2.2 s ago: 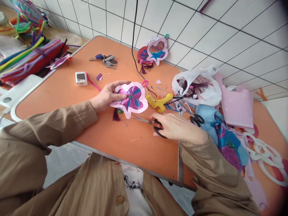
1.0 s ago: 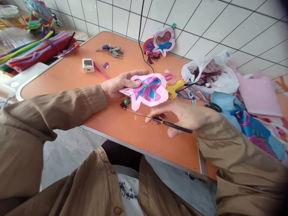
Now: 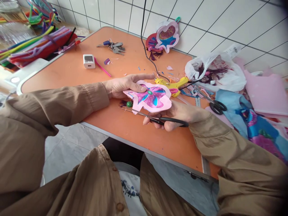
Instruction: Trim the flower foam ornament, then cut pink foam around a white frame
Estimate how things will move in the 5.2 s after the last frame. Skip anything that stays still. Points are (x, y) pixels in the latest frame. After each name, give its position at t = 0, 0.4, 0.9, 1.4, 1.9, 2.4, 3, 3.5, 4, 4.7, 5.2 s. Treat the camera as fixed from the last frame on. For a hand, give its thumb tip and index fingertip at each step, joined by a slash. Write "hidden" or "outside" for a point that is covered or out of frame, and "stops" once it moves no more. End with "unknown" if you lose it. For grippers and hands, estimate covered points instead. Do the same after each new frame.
pink flower foam ornament with tassel: (150, 97) (151, 98) (151, 98) (151, 99) (151, 99) (148, 94) (146, 84) (147, 80) (147, 79) (146, 79) (143, 70)
black-handled scissors: (158, 119) (157, 120) (156, 121) (155, 121) (154, 121) (155, 119) (157, 116) (164, 108) (176, 115) (175, 102) (183, 97)
left hand: (148, 92)/(155, 78) (148, 92)/(156, 80) (148, 93)/(156, 80) (147, 92)/(155, 80) (147, 93)/(156, 82) (144, 87)/(152, 74) (145, 81)/(151, 70) (145, 75)/(141, 80) (144, 73)/(139, 80) (143, 79)/(142, 79) (140, 79)/(141, 74)
right hand: (159, 136)/(146, 115) (156, 136)/(144, 117) (156, 136)/(146, 122) (156, 136)/(147, 121) (158, 139)/(146, 123) (159, 136)/(144, 123) (159, 125)/(156, 117) (167, 110)/(165, 107) (178, 135)/(169, 119) (189, 106)/(164, 110) (203, 108)/(169, 106)

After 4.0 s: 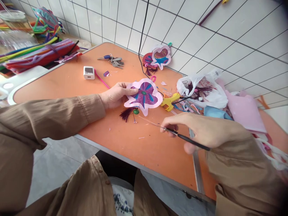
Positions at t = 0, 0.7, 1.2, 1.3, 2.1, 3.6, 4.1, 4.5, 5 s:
pink flower foam ornament with tassel: (144, 95) (144, 95) (141, 86) (140, 84) (137, 85) (135, 85) stops
black-handled scissors: (171, 131) (170, 119) (177, 115) (175, 113) (166, 105) (163, 109) stops
left hand: (142, 89)/(137, 95) (141, 95)/(140, 94) (138, 95)/(139, 90) (138, 94)/(140, 89) (142, 90)/(141, 88) (141, 90)/(139, 91) stops
right hand: (173, 152)/(164, 134) (182, 126)/(160, 125) (195, 129)/(165, 121) (193, 128)/(163, 120) (180, 113)/(153, 112) (168, 115)/(150, 116) (168, 114)/(151, 116) (165, 115)/(151, 117) (163, 114)/(150, 117)

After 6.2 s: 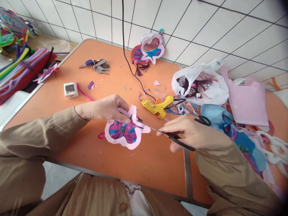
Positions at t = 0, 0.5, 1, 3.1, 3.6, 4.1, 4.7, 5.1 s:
pink flower foam ornament with tassel: (124, 130) (129, 130) (130, 129) (129, 124) (129, 124) (129, 127) (125, 135) (135, 109)
black-handled scissors: (166, 134) (167, 132) (165, 132) hidden hidden hidden (146, 121) (158, 105)
left hand: (130, 125)/(123, 122) (139, 121)/(134, 121) (141, 121)/(134, 121) (138, 117)/(130, 116) (136, 115)/(130, 116) (140, 118)/(130, 119) (142, 123)/(148, 119) (112, 77)/(129, 98)
right hand: (169, 153)/(155, 138) (163, 146)/(165, 138) (163, 144)/(178, 142) unknown

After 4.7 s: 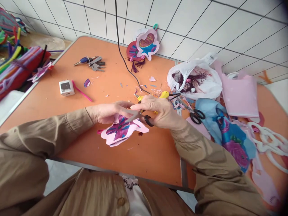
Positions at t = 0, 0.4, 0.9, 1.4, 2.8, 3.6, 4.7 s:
pink flower foam ornament with tassel: (122, 130) (131, 104) (129, 108) (127, 111) (135, 105) (125, 96) (126, 101)
black-handled scissors: (141, 116) (153, 99) (152, 102) (149, 106) (164, 97) (163, 98) (144, 112)
left hand: (138, 118)/(144, 114) (106, 73)/(124, 94) (130, 110)/(125, 111) (129, 111)/(123, 112) (123, 98)/(117, 80) (127, 102)/(128, 102) (129, 106)/(133, 106)
right hand: (140, 114)/(130, 112) (141, 112)/(143, 103) (141, 116)/(141, 105) (153, 120)/(138, 110) (149, 103)/(152, 95) (149, 102)/(152, 94) (144, 109)/(136, 98)

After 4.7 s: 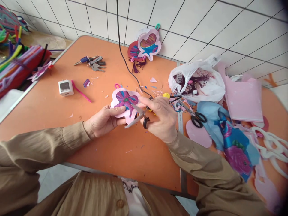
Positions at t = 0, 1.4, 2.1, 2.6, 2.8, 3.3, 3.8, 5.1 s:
pink flower foam ornament with tassel: (125, 103) (136, 115) (136, 119) (138, 109) (138, 109) (138, 108) (134, 116) (135, 118)
black-handled scissors: (143, 115) hidden (144, 114) (175, 98) (159, 111) (160, 102) (152, 107) (151, 105)
left hand: (129, 108)/(132, 108) (141, 115)/(143, 115) (139, 114)/(140, 118) (142, 112)/(139, 116) (142, 112)/(139, 116) (141, 111)/(136, 115) (149, 114)/(140, 118) (144, 115)/(143, 117)

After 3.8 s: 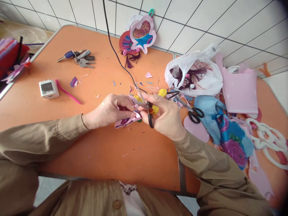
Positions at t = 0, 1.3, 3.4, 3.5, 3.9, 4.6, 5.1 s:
pink flower foam ornament with tassel: (129, 119) (129, 120) (124, 124) (124, 124) (124, 124) (123, 124) (122, 123)
black-handled scissors: (148, 107) (146, 105) hidden (161, 123) (163, 123) (163, 124) (160, 121)
left hand: (145, 116)/(136, 120) (139, 116)/(139, 118) (139, 119)/(131, 119) (137, 119)/(131, 119) (137, 119)/(131, 119) (135, 118)/(130, 119) (137, 119)/(129, 119)
right hand: (141, 111)/(133, 96) (135, 112)/(133, 97) unknown

